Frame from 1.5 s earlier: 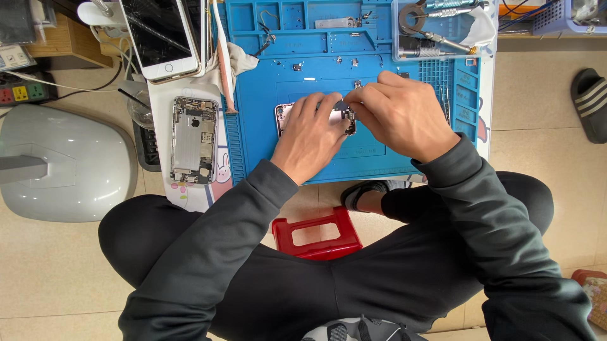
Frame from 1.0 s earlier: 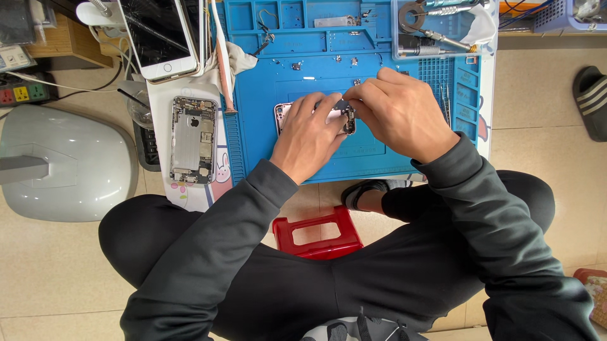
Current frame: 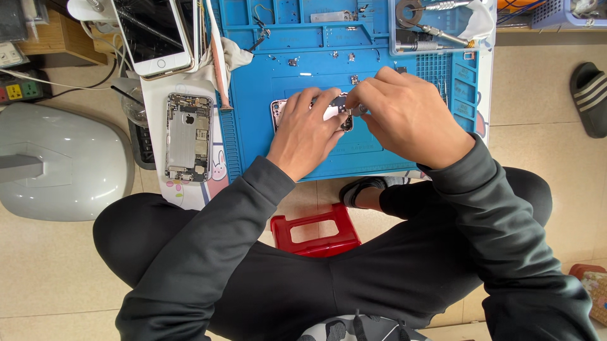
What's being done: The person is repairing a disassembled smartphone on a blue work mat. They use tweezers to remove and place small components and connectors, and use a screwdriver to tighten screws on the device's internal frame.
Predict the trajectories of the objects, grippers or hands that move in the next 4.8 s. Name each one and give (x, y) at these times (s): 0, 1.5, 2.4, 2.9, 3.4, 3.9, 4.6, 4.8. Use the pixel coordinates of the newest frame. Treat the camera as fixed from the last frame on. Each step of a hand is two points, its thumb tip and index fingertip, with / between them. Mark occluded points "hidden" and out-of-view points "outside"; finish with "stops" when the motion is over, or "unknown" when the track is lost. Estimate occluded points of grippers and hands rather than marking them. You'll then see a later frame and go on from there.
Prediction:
silver precision screwdriver: (358, 110) (362, 109) (355, 107) (356, 107) (355, 104) (355, 106) (377, 104) (430, 66)
right hand: (367, 111)/(360, 104) (361, 111)/(359, 109) (348, 103)/(367, 106) (349, 108)/(353, 97) (355, 107)/(360, 101) (355, 111)/(360, 105) (365, 102)/(368, 94) (410, 66)/(424, 58)

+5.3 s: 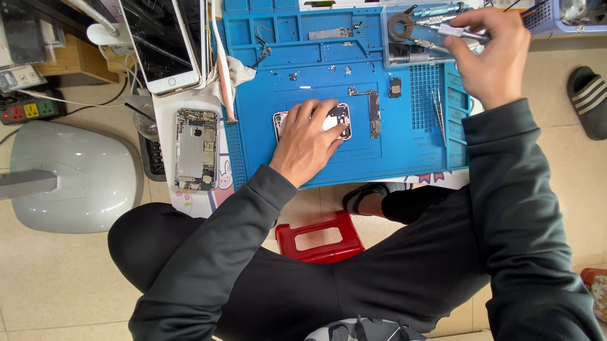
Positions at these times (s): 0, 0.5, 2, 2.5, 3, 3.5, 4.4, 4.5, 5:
silver precision screwdriver: (455, 32) (443, 33) (440, 27) stops
curved metal tweezers: (439, 116) (439, 116) (453, 98) (376, 174) (407, 174) (404, 173) (374, 178) stops
left hand: (338, 137)/(342, 127) (338, 138)/(333, 130) (325, 138)/(330, 111) (336, 145)/(339, 142) (343, 144)/(341, 147) (309, 135)/(313, 134) (305, 143)/(299, 140) (310, 143)/(307, 138) (323, 141)/(322, 136)
right hand: (448, 39)/(453, 25) (443, 37)/(440, 28) (451, 111)/(457, 108) (365, 153)/(363, 160) (366, 155)/(364, 148) (359, 153)/(354, 151) (351, 165)/(350, 161) (351, 165)/(349, 163) (347, 166)/(345, 164)

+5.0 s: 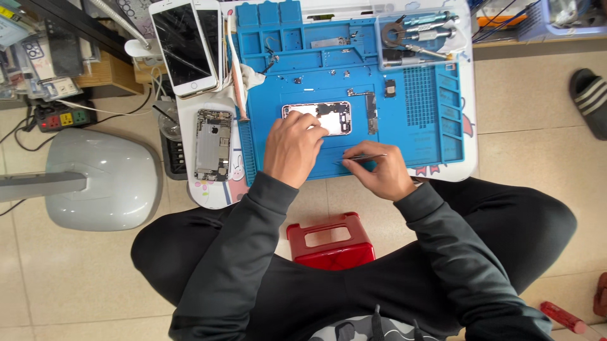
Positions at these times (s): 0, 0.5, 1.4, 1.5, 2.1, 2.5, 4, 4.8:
curved metal tweezers: (363, 158) (361, 158) (369, 125) (367, 122) (421, 100) (409, 96) (404, 125) (404, 108)
left hand: (325, 137)/(324, 133) (330, 142)/(329, 132) (332, 138)/(333, 135) (328, 139)/(330, 136) (340, 129)/(342, 126) (342, 110)/(348, 106) (351, 110)/(356, 106) (336, 129)/(337, 116)
right hand: (346, 159)/(344, 157) (348, 161)/(346, 159) (348, 132)/(349, 130) (345, 132)/(345, 130) (389, 107)/(392, 99) (377, 101)/(382, 94) (372, 117)/(368, 118) (380, 108)/(376, 107)

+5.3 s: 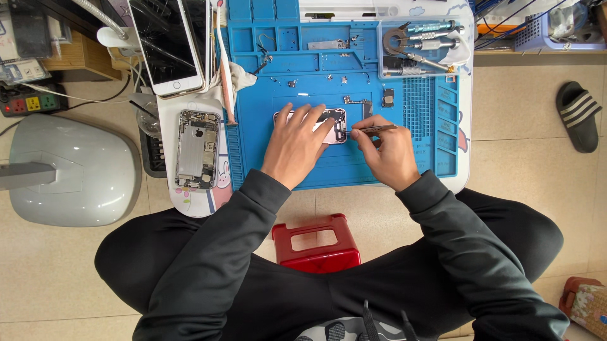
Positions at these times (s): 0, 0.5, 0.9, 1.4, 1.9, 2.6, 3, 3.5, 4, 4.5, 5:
curved metal tweezers: (374, 129) (371, 129) (370, 129) (369, 130) (368, 130) (366, 129) (364, 132) stops

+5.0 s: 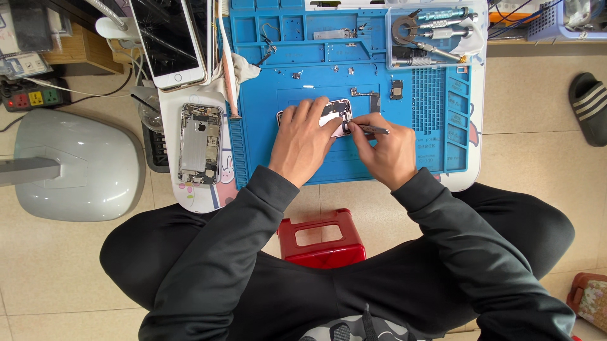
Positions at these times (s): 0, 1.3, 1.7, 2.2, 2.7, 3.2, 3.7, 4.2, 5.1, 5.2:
curved metal tweezers: (370, 129) (414, 132) (411, 129) (409, 124) (387, 124) (386, 124) (385, 126) (387, 126) (449, 98) (467, 96)
left hand: (332, 136)/(338, 123) (349, 120)/(355, 115) (349, 120)/(357, 116) (350, 123)/(352, 109) (338, 137)/(340, 119) (338, 137)/(343, 125) stops
right hand: (353, 123)/(354, 124) (372, 127)/(371, 128) (374, 126)/(373, 125) (375, 124)/(373, 121) (366, 124)/(363, 120) (365, 124)/(362, 121) (364, 124)/(362, 122) (365, 125)/(363, 122) (417, 93)/(422, 91) (429, 89)/(432, 86)

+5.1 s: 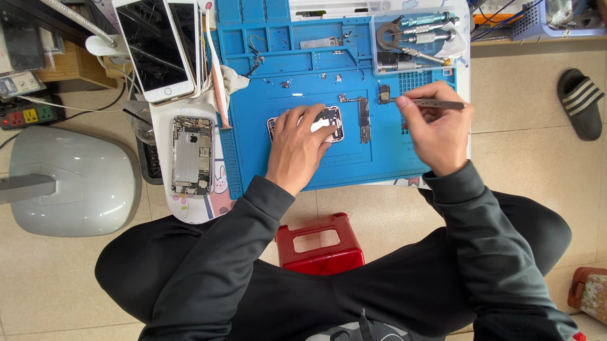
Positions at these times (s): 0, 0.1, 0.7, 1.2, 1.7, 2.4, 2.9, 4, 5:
silver precision screwdriver: (426, 38) (426, 38) (426, 38) (426, 38) (428, 36) (438, 71) (371, 126) (362, 119) (351, 119)
curved metal tweezers: (429, 102) (445, 99) (429, 101) (422, 105) (422, 114) stops
right hand: (403, 96)/(407, 95) (414, 92)/(417, 89) (434, 104)/(429, 101) (428, 110)/(429, 106) (434, 39)/(438, 33) (422, 74)/(426, 66) (363, 130)/(361, 122) (350, 125)/(350, 117) (343, 123)/(342, 116)

